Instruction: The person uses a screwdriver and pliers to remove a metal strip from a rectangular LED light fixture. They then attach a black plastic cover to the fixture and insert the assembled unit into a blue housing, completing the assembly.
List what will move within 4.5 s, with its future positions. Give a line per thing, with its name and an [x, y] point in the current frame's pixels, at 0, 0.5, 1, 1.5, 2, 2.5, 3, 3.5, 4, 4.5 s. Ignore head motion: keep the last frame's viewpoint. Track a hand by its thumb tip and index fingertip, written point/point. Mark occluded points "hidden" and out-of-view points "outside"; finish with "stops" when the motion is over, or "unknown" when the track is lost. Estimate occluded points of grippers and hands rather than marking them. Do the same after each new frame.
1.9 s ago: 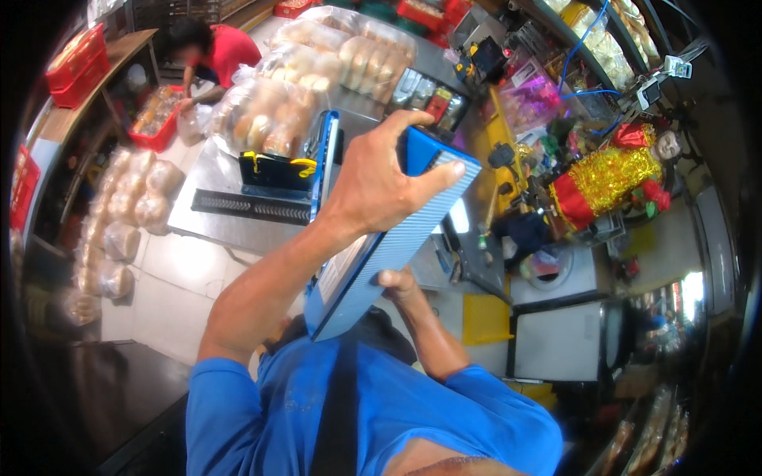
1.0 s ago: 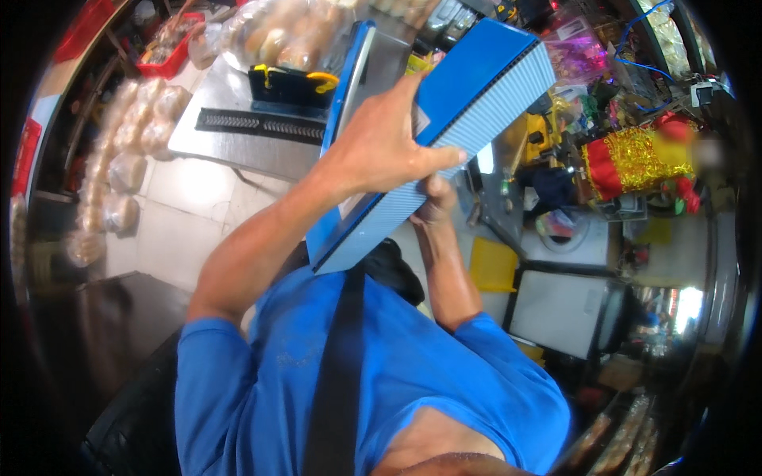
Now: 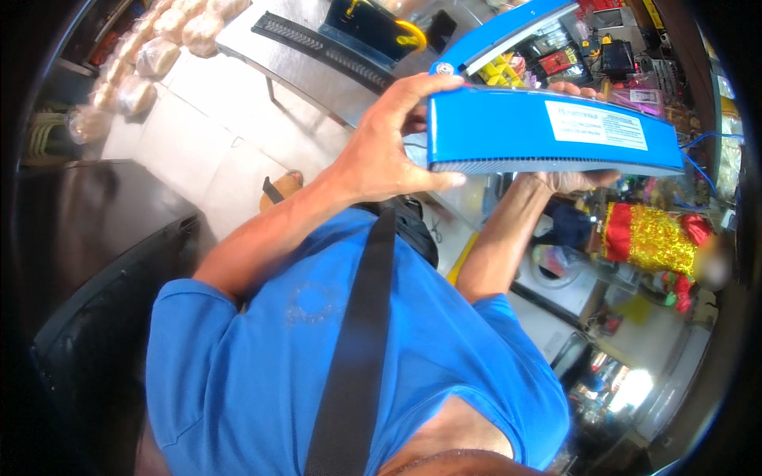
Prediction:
blue heat sealer housing: [554, 125] [543, 117] [546, 117] [551, 114] [541, 115] [499, 123] [477, 122] [481, 122] [473, 124] [466, 130]
ribbed grey base plate: [554, 165] [545, 151] [545, 150] [550, 146] [538, 143] [499, 123] [465, 112] [458, 108] [447, 108] [442, 110]
left hand: [455, 189]/[455, 81] [470, 170]/[457, 76] [469, 162]/[442, 84] [461, 159]/[437, 93] [441, 166]/[423, 102] [395, 231]/[387, 171] [585, 28]/[567, 1] [522, 76]/[530, 36] [532, 72]/[535, 32] [534, 58]/[532, 30]
right hand: [621, 186]/[604, 98] [600, 164]/[585, 111] [598, 160]/[585, 117] [609, 166]/[596, 121] [586, 142]/[575, 109] [505, 130]/[501, 104] [433, 157]/[460, 107] [413, 185]/[461, 117] [404, 188]/[465, 114] [394, 202]/[430, 134]

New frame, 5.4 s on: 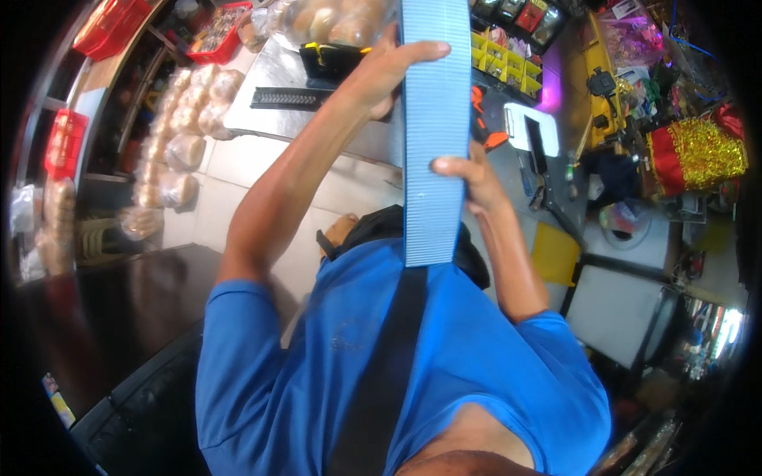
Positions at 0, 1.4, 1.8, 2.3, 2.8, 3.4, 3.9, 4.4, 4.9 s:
blue heat sealer housing: [433, 125] [458, 154] [447, 164] [436, 184] [441, 162] [433, 158] [442, 165] [449, 164] [443, 157]
ribbed grey base plate: [436, 125] [488, 176] [455, 190] [441, 203] [441, 180] [433, 175] stops
left hand: [445, 49]/[433, 31] [504, 99]/[480, 71] [507, 155]/[498, 88] [457, 208]/[470, 163] [439, 185]/[455, 137] [410, 170]/[439, 135] [421, 178]/[453, 144] [438, 170]/[455, 141] [353, 233]/[347, 231]
right hand: [436, 164]/[424, 139] [464, 159]/[495, 119] [458, 161]/[465, 141] [424, 186]/[422, 187] [428, 163]/[429, 157] [433, 160]/[429, 161] [443, 166]/[435, 168] [450, 162]/[439, 168] [459, 162]/[443, 170]

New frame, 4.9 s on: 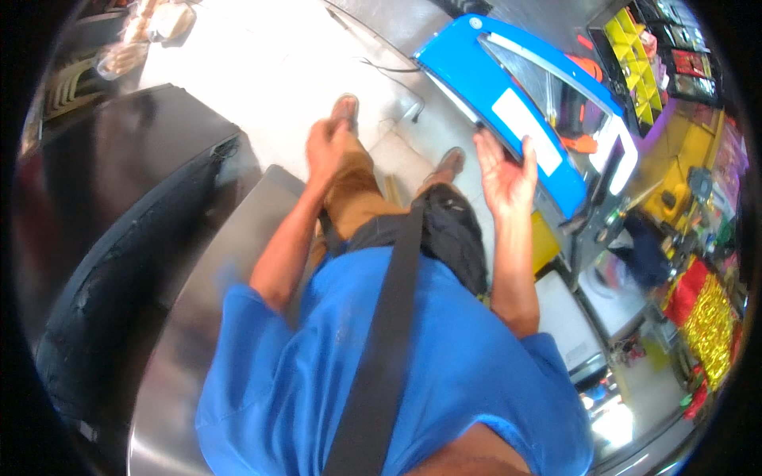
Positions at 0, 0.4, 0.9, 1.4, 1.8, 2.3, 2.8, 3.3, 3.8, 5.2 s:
blue heat sealer housing: [512, 113] [532, 108] [542, 105] [499, 119] [519, 118] [529, 110] stops
ribbed grey base plate: [491, 131] [502, 118] [512, 122] [481, 136] [503, 140] [509, 136] [503, 132] [490, 137] [489, 136] [494, 141]
left hand: [348, 137]/[342, 130] [365, 237]/[362, 235] [402, 232]/[398, 230] [367, 167]/[363, 161] [318, 76]/[314, 67] [430, 52]/[443, 37] [421, 58]/[420, 55] [401, 78]/[412, 73] [452, 137]/[475, 85] [464, 144]/[487, 91]
right hand: [531, 137]/[502, 126] [556, 150]/[514, 128] [560, 155]/[498, 126] [543, 160]/[496, 137] [537, 159]/[504, 134] [562, 204]/[582, 210] [546, 199]/[564, 209] [520, 199]/[544, 202] [520, 199]/[547, 200] [439, 328]/[453, 331]

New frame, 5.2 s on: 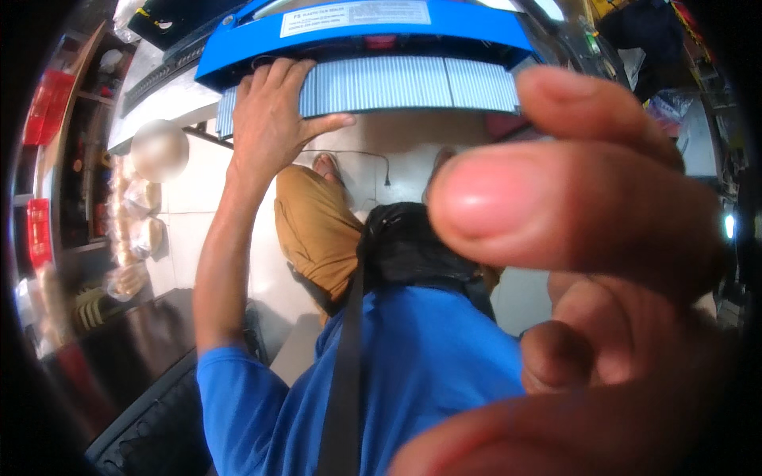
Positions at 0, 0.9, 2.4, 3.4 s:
ribbed grey base plate: [369, 86] [351, 86] [375, 84] [360, 97]
left hand: [347, 120]/[303, 57] [354, 122]/[308, 63] [334, 128]/[299, 65] [329, 136]/[301, 72]
right hand: [444, 384]/[395, 379] [460, 117]/[474, 68] [524, 105]/[537, 79] [557, 32]/[538, 13]

